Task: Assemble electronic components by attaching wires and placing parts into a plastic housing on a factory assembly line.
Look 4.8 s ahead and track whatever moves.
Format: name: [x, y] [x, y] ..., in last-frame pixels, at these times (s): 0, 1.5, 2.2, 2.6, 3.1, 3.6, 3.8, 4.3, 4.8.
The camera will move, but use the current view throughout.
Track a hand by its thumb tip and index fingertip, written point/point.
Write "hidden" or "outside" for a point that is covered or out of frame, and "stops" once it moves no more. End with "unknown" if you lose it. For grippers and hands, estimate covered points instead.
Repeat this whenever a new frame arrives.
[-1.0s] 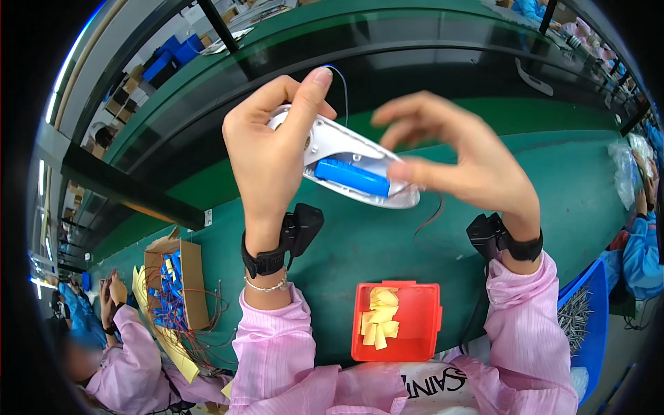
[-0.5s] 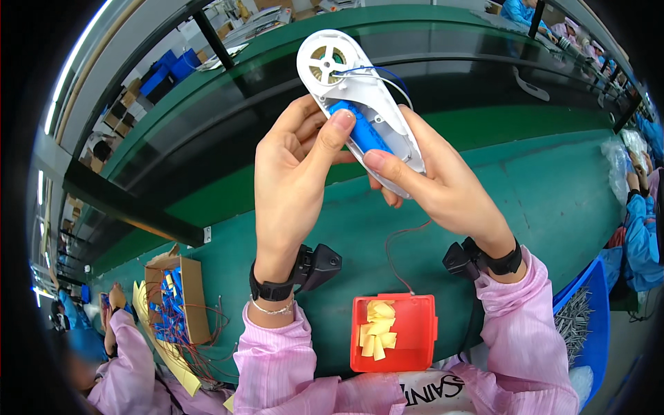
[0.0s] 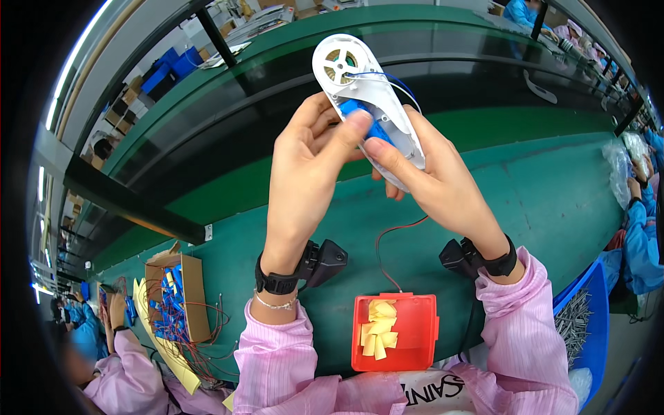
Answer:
white plastic housing with blue battery: [368, 109] [285, 141] [467, 98] stops
red plastic tray with yellow paper scraps: [394, 331] [394, 331] [361, 289] [364, 284] stops
left hand: [369, 112]/[357, 95] [274, 125]/[282, 123] [325, 262]/[320, 258] [316, 256]/[321, 243] [279, 182]/[267, 160] [292, 206]/[285, 182] [291, 207]/[286, 181] unknown
right hand: [371, 150]/[375, 131] [413, 241]/[379, 201] [396, 180]/[387, 152] [389, 197]/[390, 163] [446, 169]/[448, 144] [437, 166]/[444, 141] [437, 167]/[444, 141] [438, 172]/[447, 142] [434, 178]/[443, 140]

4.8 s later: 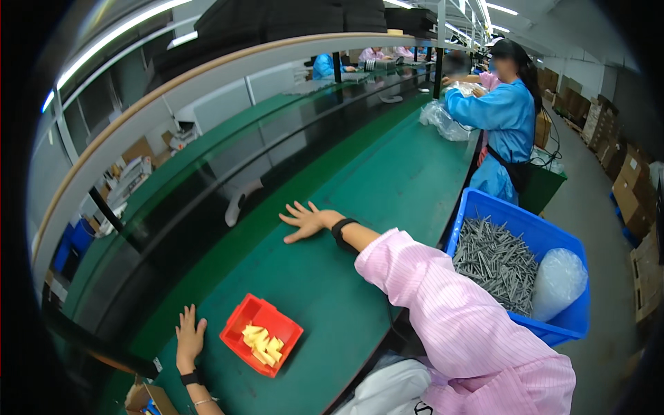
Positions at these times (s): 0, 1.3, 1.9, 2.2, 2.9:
right hand: [286, 245]/[282, 215] [283, 256]/[269, 231] [225, 234]/[205, 207] [236, 227]/[209, 193] [413, 264]/[399, 278]

